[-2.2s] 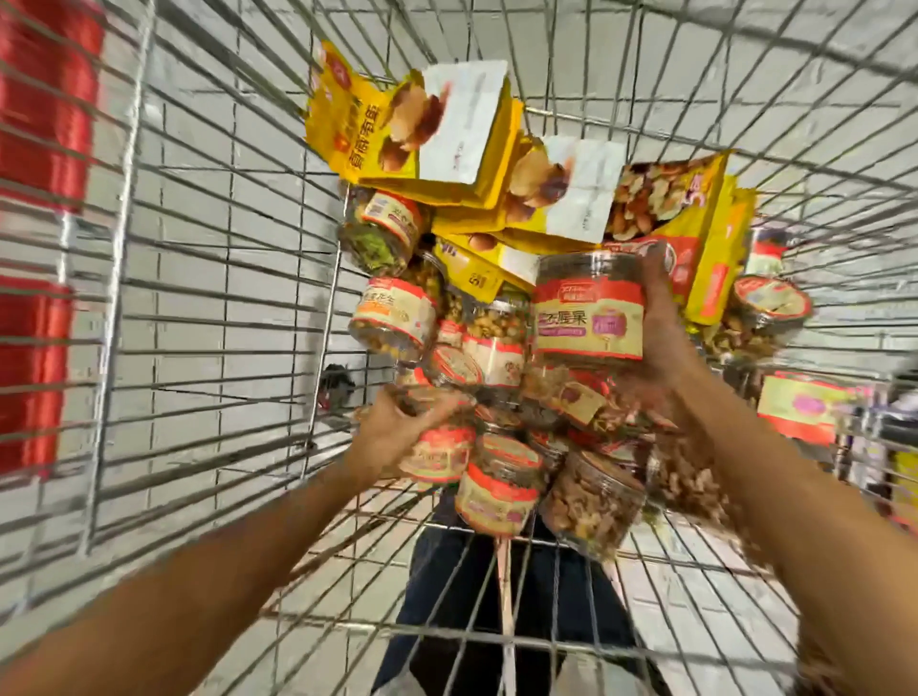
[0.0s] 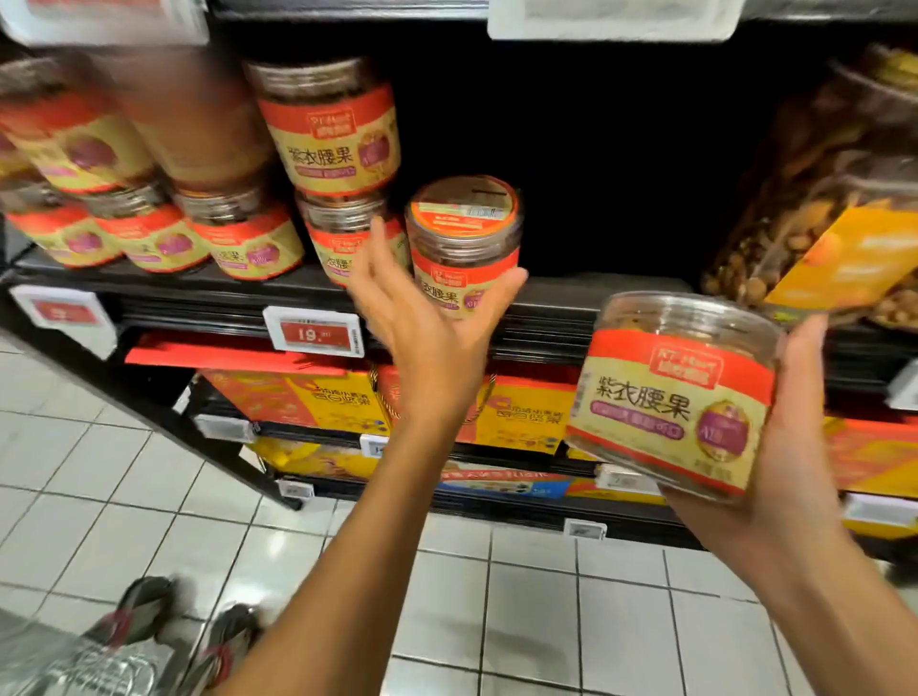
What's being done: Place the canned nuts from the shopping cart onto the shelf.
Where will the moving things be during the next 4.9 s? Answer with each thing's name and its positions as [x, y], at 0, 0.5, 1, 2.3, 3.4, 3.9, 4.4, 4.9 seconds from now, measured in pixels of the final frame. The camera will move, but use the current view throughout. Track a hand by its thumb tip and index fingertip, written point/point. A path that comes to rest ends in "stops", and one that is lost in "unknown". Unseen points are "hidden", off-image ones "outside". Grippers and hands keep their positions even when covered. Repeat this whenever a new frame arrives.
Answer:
small cashew jar with red and yellow label: [465, 247] [445, 254] stops
small cashew jar with red and yellow label: hidden [466, 308] [455, 143] [445, 142] stops
left hand: [488, 271]/[402, 240] [528, 301]/[434, 237] [308, 129]/[383, 93] [60, 554]/[143, 539] unknown

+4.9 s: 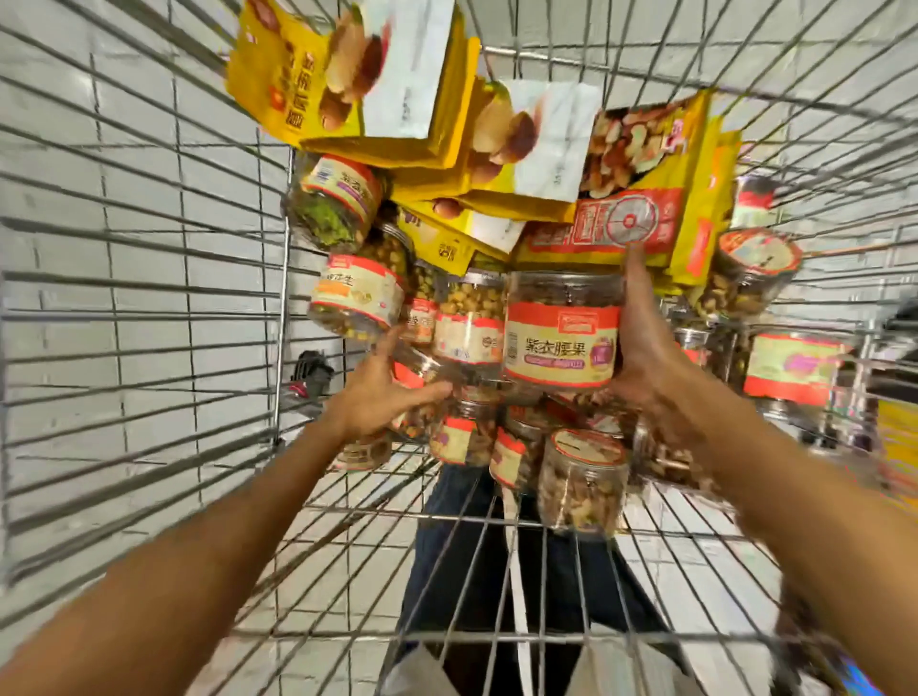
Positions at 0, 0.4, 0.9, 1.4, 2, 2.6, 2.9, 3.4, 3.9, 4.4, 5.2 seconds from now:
small cashew jar with red and yellow label: [416, 390] outside hidden hidden outside outside stops
small cashew jar with red and yellow label: [562, 330] hidden hidden outside outside outside outside outside hidden hidden hidden
right hand: [631, 244]/[544, 270] outside unknown

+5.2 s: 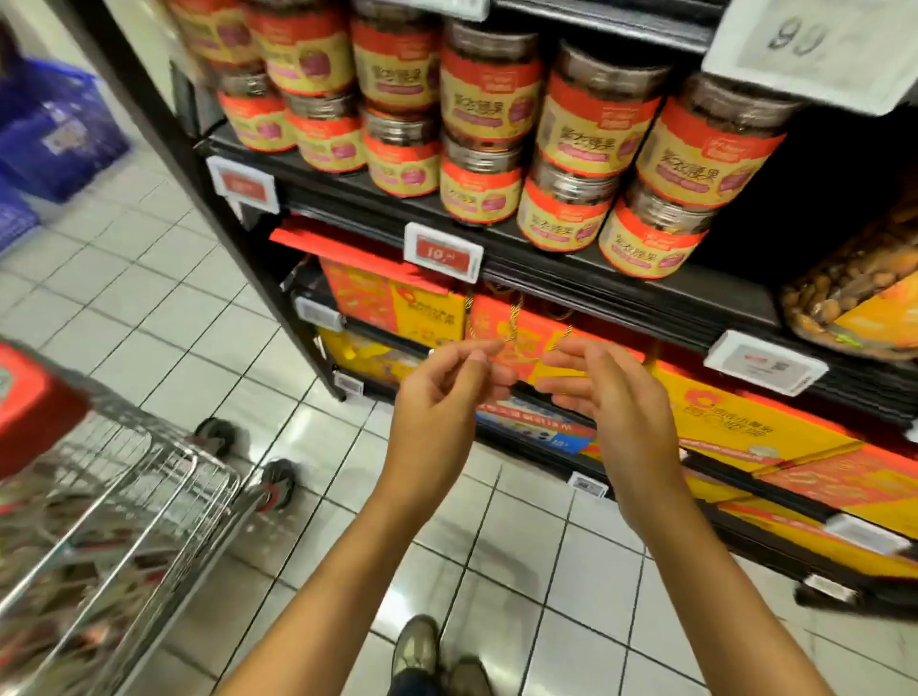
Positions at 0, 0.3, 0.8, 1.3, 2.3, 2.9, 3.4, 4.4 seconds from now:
large peanut jar with silver lid: hidden hidden hidden outside outside outside outside [542, 395]
left hand: [479, 355]/[509, 348] outside unknown
right hand: [586, 345]/[550, 347] [10, 613]/outside outside outside outside outside outside [700, 319]/[551, 275]

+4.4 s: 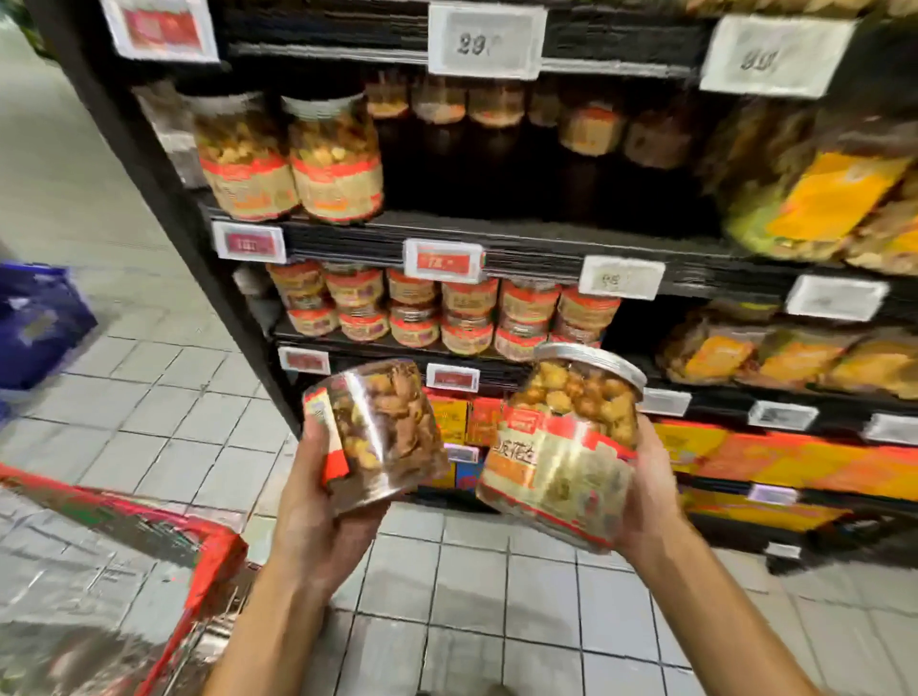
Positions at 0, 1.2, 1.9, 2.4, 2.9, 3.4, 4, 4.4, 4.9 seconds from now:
large peanut jar with silver lid: [564, 445] [682, 346] [629, 295] [448, 184] [446, 174] [412, 168] stops
small cashew jar with green packet inside: [376, 435] [613, 178] [613, 189] [613, 189] [613, 189] [613, 189] [608, 206] [554, 357] [566, 419]
left hand: [328, 425]/[395, 394] [660, 169]/[579, 158] [647, 236]/[605, 233] [460, 144]/[409, 140] [389, 203]/[400, 199] [431, 183]/[454, 186] [648, 190]/[579, 152] [528, 342]/[564, 337] [584, 419]/[560, 378]
right hand: [612, 406]/[562, 402] [743, 300]/[710, 290] [688, 230]/[649, 227] [507, 173]/[484, 169] [487, 160]/[448, 170] [637, 168]/[589, 176] [707, 157]/[626, 175] [525, 405]/[564, 344] [601, 403]/[611, 384]

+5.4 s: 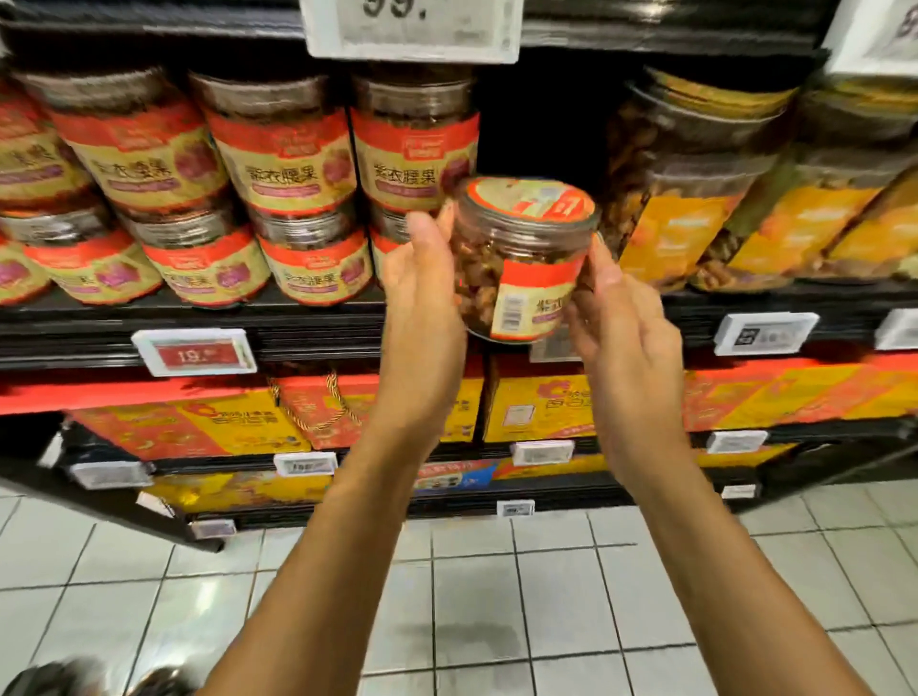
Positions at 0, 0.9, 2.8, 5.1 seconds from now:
left hand: [411, 221]/[468, 199] [480, 264]/[472, 234] outside unknown
right hand: [600, 272]/[573, 232] [621, 263]/[580, 246] outside outside/[885, 650]

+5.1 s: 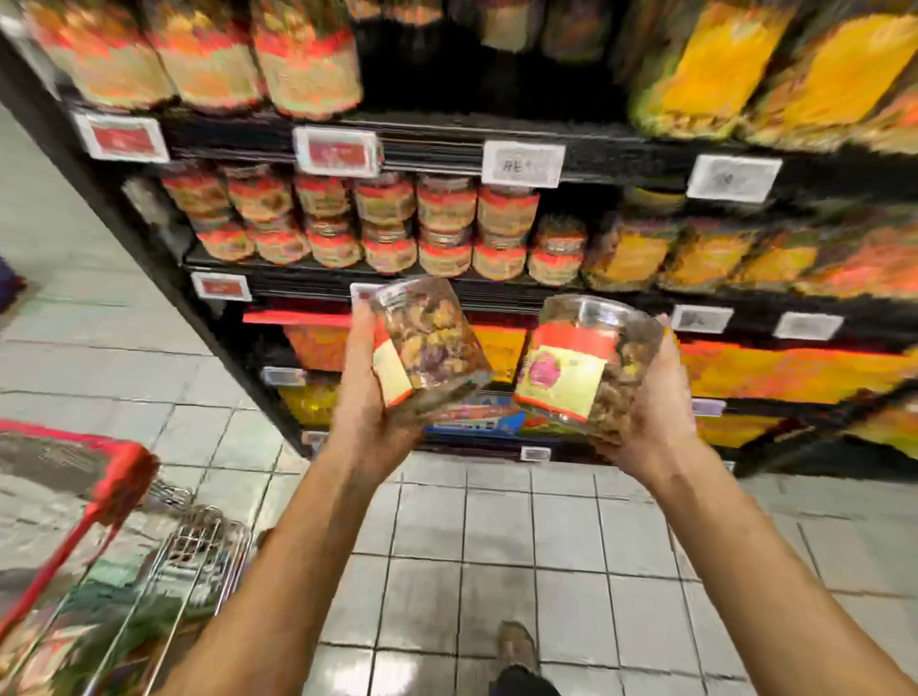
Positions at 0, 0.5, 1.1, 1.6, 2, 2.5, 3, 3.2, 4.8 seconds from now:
small cashew jar with red and yellow label: [426, 349] [572, 227] [576, 210] [578, 206] [578, 206] [578, 206] [578, 206] [578, 206] hidden
small cashew jar with red and yellow label: [585, 366] [631, 335] [636, 336] [640, 318] [635, 316] [488, 289] [441, 255] [444, 254] hidden
left hand: [388, 298]/[449, 303] [614, 220]/[538, 198] [620, 197]/[546, 199] [584, 275]/[572, 243] [587, 268]/[583, 252] [501, 275]/[474, 256] [457, 259]/[403, 241] [446, 269]/[413, 244] outside
right hand: [661, 309]/[606, 329] [671, 303]/[622, 301] [675, 303]/[629, 304] [673, 289]/[628, 282] [672, 277]/[622, 275] [549, 267]/[525, 262] [476, 293]/[463, 278] [478, 272]/[467, 260] outside

